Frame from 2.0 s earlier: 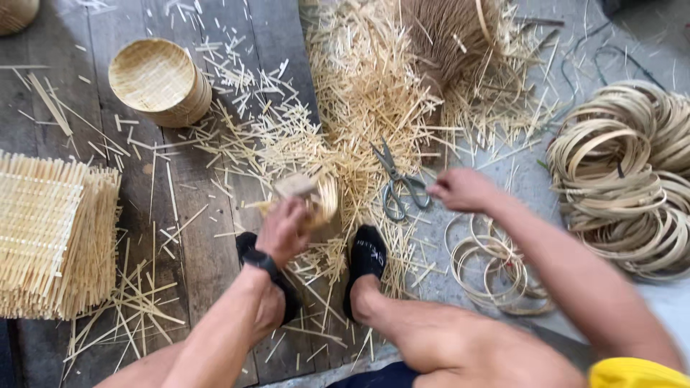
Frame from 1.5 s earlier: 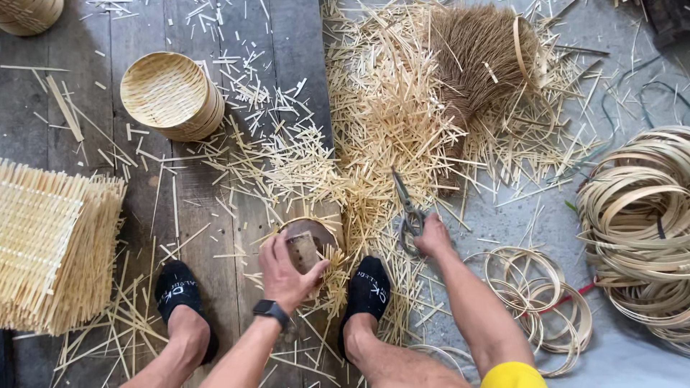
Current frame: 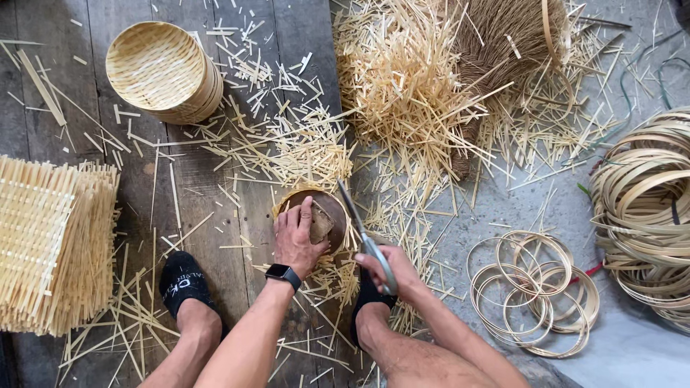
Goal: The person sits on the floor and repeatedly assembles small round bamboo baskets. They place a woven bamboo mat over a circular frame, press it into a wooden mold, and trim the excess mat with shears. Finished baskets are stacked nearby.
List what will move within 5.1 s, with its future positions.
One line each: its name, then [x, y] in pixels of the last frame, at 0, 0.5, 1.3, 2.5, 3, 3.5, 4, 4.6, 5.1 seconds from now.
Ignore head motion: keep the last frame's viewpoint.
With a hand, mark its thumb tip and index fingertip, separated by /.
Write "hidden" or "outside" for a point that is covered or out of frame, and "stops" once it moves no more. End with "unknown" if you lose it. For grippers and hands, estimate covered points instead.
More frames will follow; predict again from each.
gray metal shears: [365, 239] [376, 216] [375, 208] [373, 205] [370, 203] [368, 197] [366, 203] [366, 207] [376, 205]
left hand: [325, 245]/[310, 195] [350, 234]/[318, 202] [340, 251]/[340, 205] [327, 249]/[331, 205] [315, 250]/[340, 213] [338, 246]/[310, 205] [327, 252]/[321, 205] [331, 252]/[334, 212] [324, 259]/[339, 224]
right hand: [356, 258]/[367, 270] [391, 225]/[402, 223] [394, 209]/[400, 207] [390, 215]/[404, 205] [383, 217]/[397, 204] [381, 215]/[397, 205] [382, 212]/[397, 204] [384, 215]/[396, 206] [385, 214]/[400, 211]

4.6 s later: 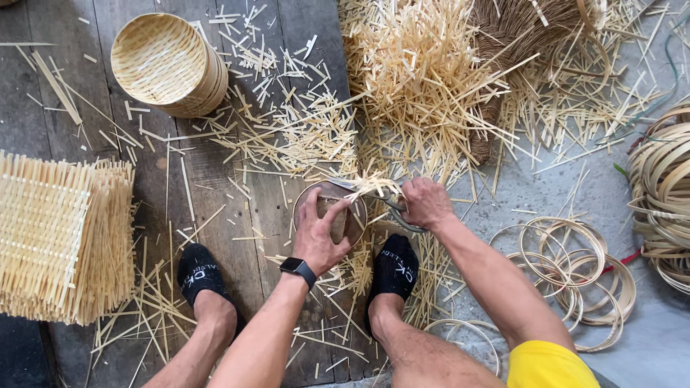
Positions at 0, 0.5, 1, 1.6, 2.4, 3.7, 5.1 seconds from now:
gray metal shears: [382, 194] [392, 192] [434, 176] stops
round wooden mold with block handle: [331, 216] [329, 214] [336, 220] [337, 219] [335, 208] [362, 250] [353, 239]
small round woven bamboo basket: [330, 216] [329, 214] [336, 218] [337, 218] [334, 208] [285, 207] [148, 42]
left hand: [344, 240]/[347, 200] [337, 246]/[352, 211] [327, 187]/[324, 182] [302, 191]/[298, 194] [324, 235]/[329, 234] [298, 204]/[281, 197] [212, 127]/[191, 105]
right hand: [401, 201]/[413, 193] [401, 200]/[418, 198] [387, 212]/[392, 197] [390, 193]/[386, 200] [360, 225]/[360, 230] [381, 259]/[373, 224] [377, 243]/[372, 211]

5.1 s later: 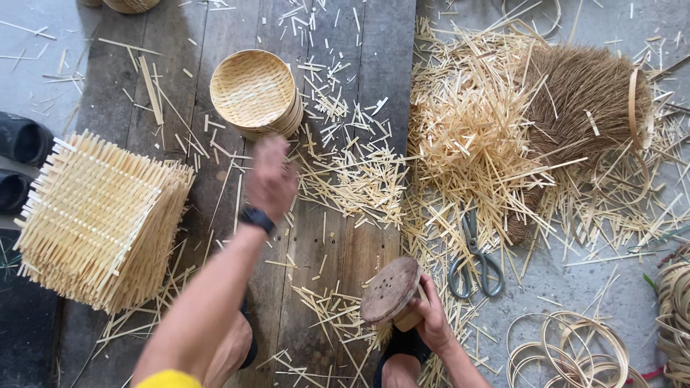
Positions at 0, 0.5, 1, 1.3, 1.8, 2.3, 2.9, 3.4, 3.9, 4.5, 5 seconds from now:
round wooden mold with block handle: [391, 291] [352, 265] [352, 264] [347, 265] hidden hidden hidden hidden hidden hidden hidden
woven bamboo mat: [92, 210] [92, 210] [72, 190] [236, 167] [354, 255] [353, 253] [345, 248] [372, 247] stops
thin bamboo ring: hidden hidden hidden hidden hidden hidden hidden hidden [535, 266] outside [406, 367]
left hand: [292, 163]/[283, 142] [294, 239]/[286, 222] [79, 213]/[76, 209] [227, 244]/[230, 235] [316, 262]/[290, 245] [315, 256]/[298, 251] [340, 294]/[339, 287] [370, 307]/[367, 313] [501, 309]/[511, 300] [395, 270]/[399, 340] [338, 255]/[371, 285]
right hand: [415, 300]/[411, 268] [376, 269]/[375, 277] [388, 280]/[379, 291] [411, 274]/[388, 273] [386, 272]/[390, 261] [388, 269]/[393, 261] [388, 263]/[393, 254] [562, 327]/[585, 329] [504, 337]/[521, 329] [409, 372]/[421, 365] [429, 310]/[433, 279]

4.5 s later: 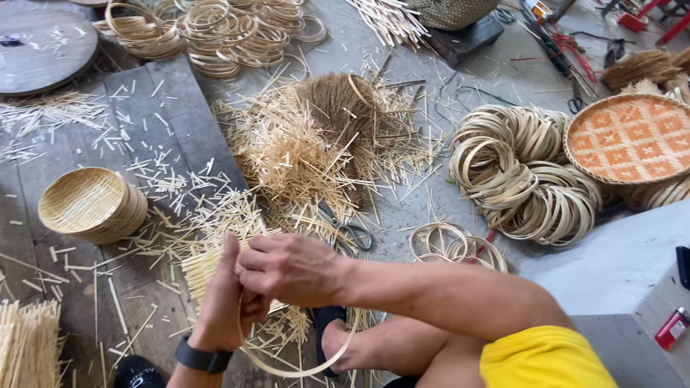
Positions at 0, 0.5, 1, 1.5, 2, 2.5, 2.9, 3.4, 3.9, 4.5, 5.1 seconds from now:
woven bamboo mat: [210, 272] [210, 272] [210, 272] [210, 272] [210, 272] [210, 272] [210, 272] [210, 272] [248, 268] [248, 266] [243, 264]
thin bamboo ring: [298, 321] [265, 294] [251, 286] [245, 270] [258, 277] [257, 277] [260, 276] [255, 283] [266, 280] [266, 281] [264, 287]
left hand: [222, 236]/[247, 276] [185, 253]/[217, 259] [205, 248]/[205, 270] [205, 266]/[205, 267] [225, 286]/[219, 284] [225, 289]/[221, 286] [228, 288]/[222, 285] [227, 281]/[220, 276] [252, 252]/[252, 248] [246, 249]/[248, 251] [244, 254]/[246, 261]
right hand: [250, 280]/[257, 273] [244, 240]/[249, 229] [278, 226]/[288, 247] [279, 247]/[283, 243] [288, 258]/[288, 253] [286, 258]/[287, 254] [287, 255]/[288, 250] [280, 258]/[286, 258] [275, 307]/[278, 296] [271, 310]/[273, 323] [256, 246]/[262, 258]

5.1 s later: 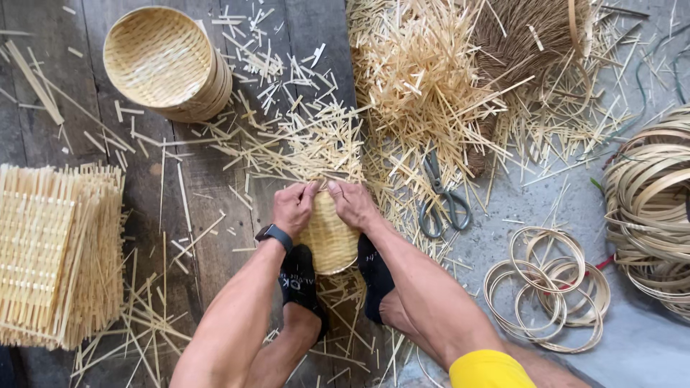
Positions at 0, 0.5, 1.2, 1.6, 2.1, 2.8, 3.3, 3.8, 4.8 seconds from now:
gray metal shears: [438, 190] [438, 190] [428, 204] [434, 241] [393, 219] [387, 214] stops
round wooden mold with block handle: hidden [332, 200] [317, 231] [335, 225] [340, 229] [349, 234] [342, 233] stops
woven bamboo mat: [328, 230] [342, 205] [321, 239] [339, 228] [344, 231] [352, 234] [346, 234] stops
thin bamboo ring: [328, 231] [333, 203] [315, 233] [333, 224] [338, 228] [345, 232] [339, 233] stops
left hand: [314, 184]/[314, 190] [333, 211]/[318, 186] [344, 242]/[308, 207] [348, 257]/[343, 208] [361, 250]/[344, 213] [353, 264]/[360, 224] [353, 252]/[326, 210] [344, 256]/[340, 211] [350, 257]/[338, 211]
right hand: [332, 181]/[332, 194] [463, 180]/[477, 177] [427, 234]/[440, 222] [425, 258]/[436, 246] [413, 226]/[419, 221] [406, 216]/[415, 217] [411, 221]/[415, 218] [408, 222]/[418, 217] [409, 226]/[416, 208]

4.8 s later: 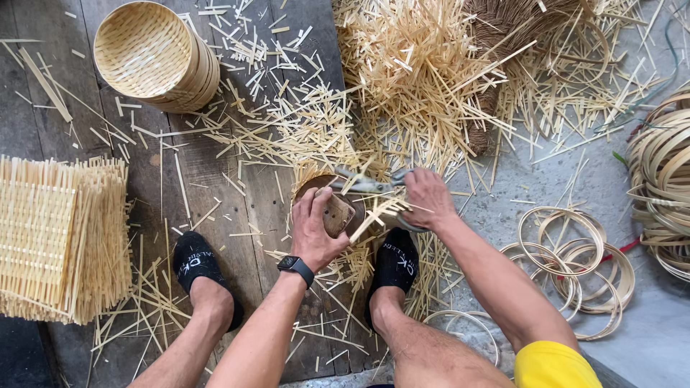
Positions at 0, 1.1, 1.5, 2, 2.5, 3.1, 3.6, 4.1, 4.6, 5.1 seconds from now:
gray metal shears: [383, 189] [380, 193] [443, 167] stops
round wooden mold with block handle: [329, 209] [330, 210] [343, 220] [344, 225] [341, 223] [336, 214] [353, 216] [348, 235] [382, 232] [377, 228]
woven bamboo mat: [327, 208] [328, 210] [342, 222] [343, 223] [341, 223] [336, 214] [335, 209] [315, 231] [298, 208] [229, 103]
thin bamboo ring: [327, 208] [328, 210] [342, 222] [343, 223] [341, 223] [336, 214] [335, 209] [315, 231] [298, 208] [229, 103]
left hand: [341, 233]/[326, 187] [338, 237]/[337, 192] [349, 224]/[312, 196] [335, 187]/[329, 186] [312, 219]/[305, 211] [319, 240]/[323, 238] [328, 237]/[322, 219] [293, 207]/[305, 213] [267, 233]/[259, 218] [213, 149]/[226, 136]
right hand: [407, 203]/[415, 184] [404, 201]/[416, 193] [437, 204]/[463, 186] [366, 205]/[367, 207] [370, 221]/[369, 220] [365, 227]/[360, 229] [363, 224]/[378, 203] [352, 259]/[367, 214] [386, 249]/[397, 217] [382, 244]/[394, 214]

